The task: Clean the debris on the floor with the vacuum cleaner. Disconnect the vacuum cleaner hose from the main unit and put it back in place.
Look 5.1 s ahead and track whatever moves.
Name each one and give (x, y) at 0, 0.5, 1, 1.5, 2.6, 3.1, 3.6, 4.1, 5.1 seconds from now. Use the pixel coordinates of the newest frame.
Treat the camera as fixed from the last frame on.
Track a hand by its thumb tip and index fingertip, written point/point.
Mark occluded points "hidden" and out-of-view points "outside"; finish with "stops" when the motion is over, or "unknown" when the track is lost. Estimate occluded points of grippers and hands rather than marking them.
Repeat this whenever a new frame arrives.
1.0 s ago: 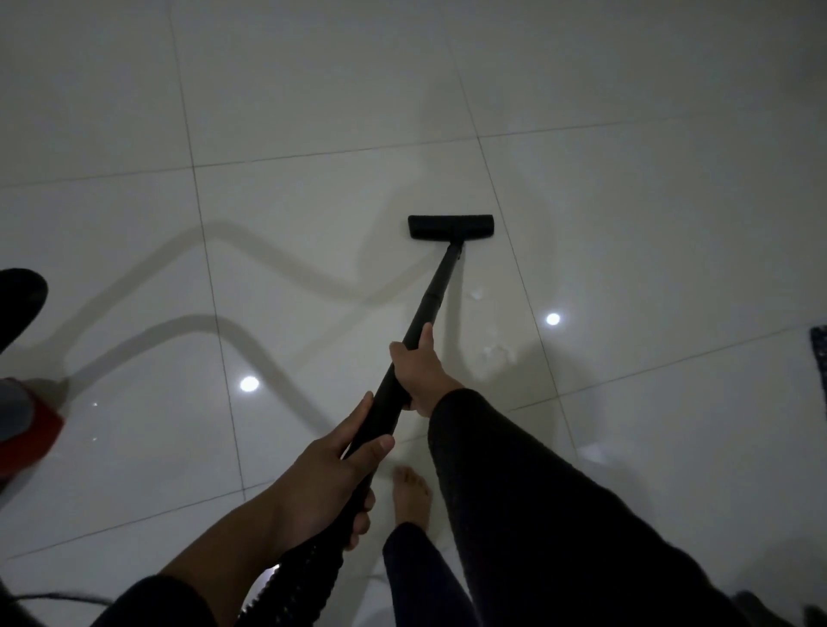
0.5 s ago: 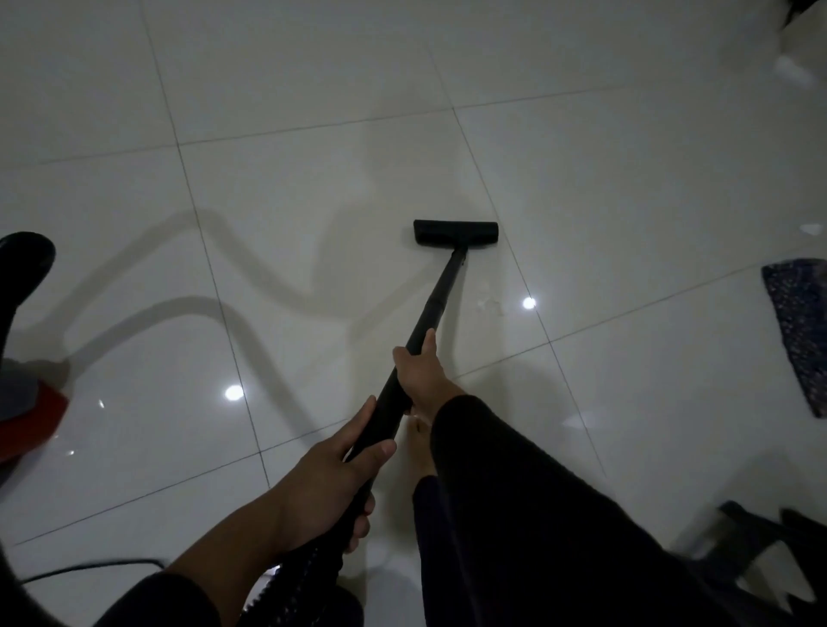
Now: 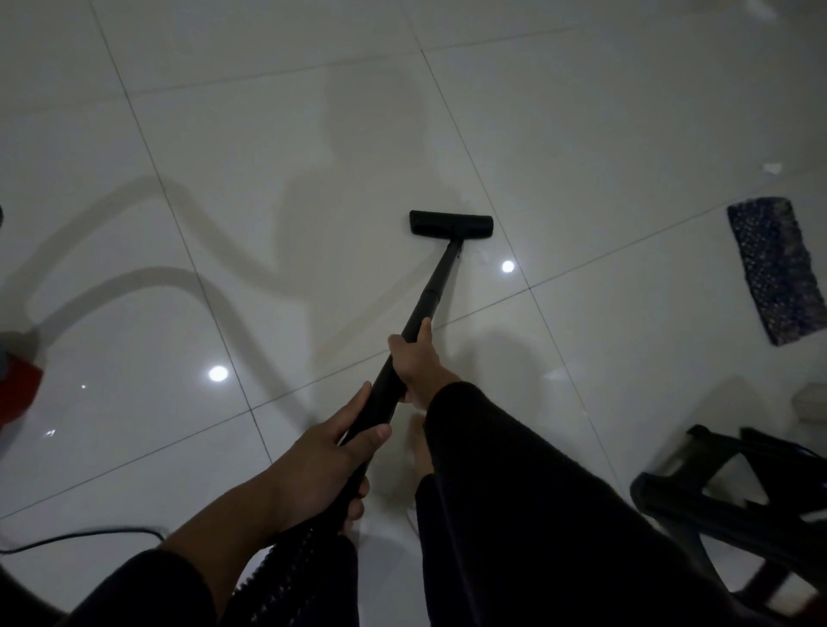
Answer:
black vacuum hose with wand and floor nozzle: (404, 346) (404, 370) (392, 387) (402, 311) (108, 129) outside outside outside outside
red canister vacuum cleaner body: (15, 385) (15, 385) (15, 385) (15, 385) (15, 385) (15, 385) (15, 385) (15, 385) outside
left hand: (390, 428)/(372, 371) (376, 465)/(366, 395) (354, 486)/(348, 414) (388, 385)/(371, 333) (100, 179)/(60, 149) outside outside outside outside
right hand: (387, 341)/(426, 319) (388, 365)/(428, 345) (376, 382)/(417, 362) (385, 311)/(421, 291) (117, 151)/(152, 124) outside outside outside outside

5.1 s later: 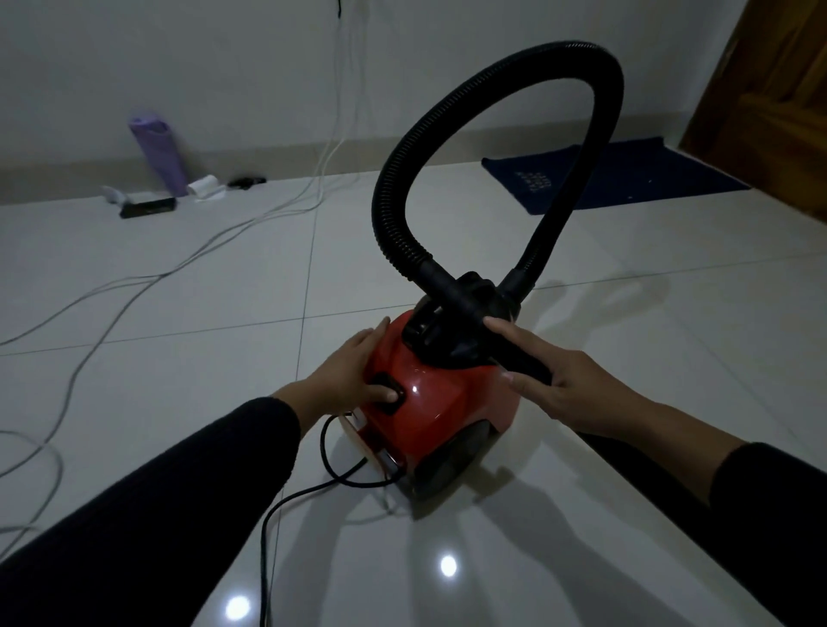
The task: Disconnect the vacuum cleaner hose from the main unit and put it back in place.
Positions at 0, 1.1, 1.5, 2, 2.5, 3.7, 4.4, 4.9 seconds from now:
black vacuum hose with wand and floor nozzle: (523, 362) (520, 340) (541, 319) (647, 141) outside outside (510, 83) (509, 98)
red canister vacuum cleaner body: (439, 394) (440, 386) (438, 381) (457, 351) (491, 113) (509, 105) (493, 162) (492, 164)
left hand: (397, 395)/(384, 314) (429, 367)/(406, 294) (458, 314)/(439, 267) (499, 226)/(490, 190) outside (525, 43)/(532, 36) (504, 119)/(504, 107) (501, 121)/(488, 114)
right hand: (500, 372)/(483, 312) (493, 347)/(484, 286) (517, 325)/(509, 266) (599, 161)/(601, 84) outside outside (510, 94)/(493, 76) (517, 109)/(498, 92)

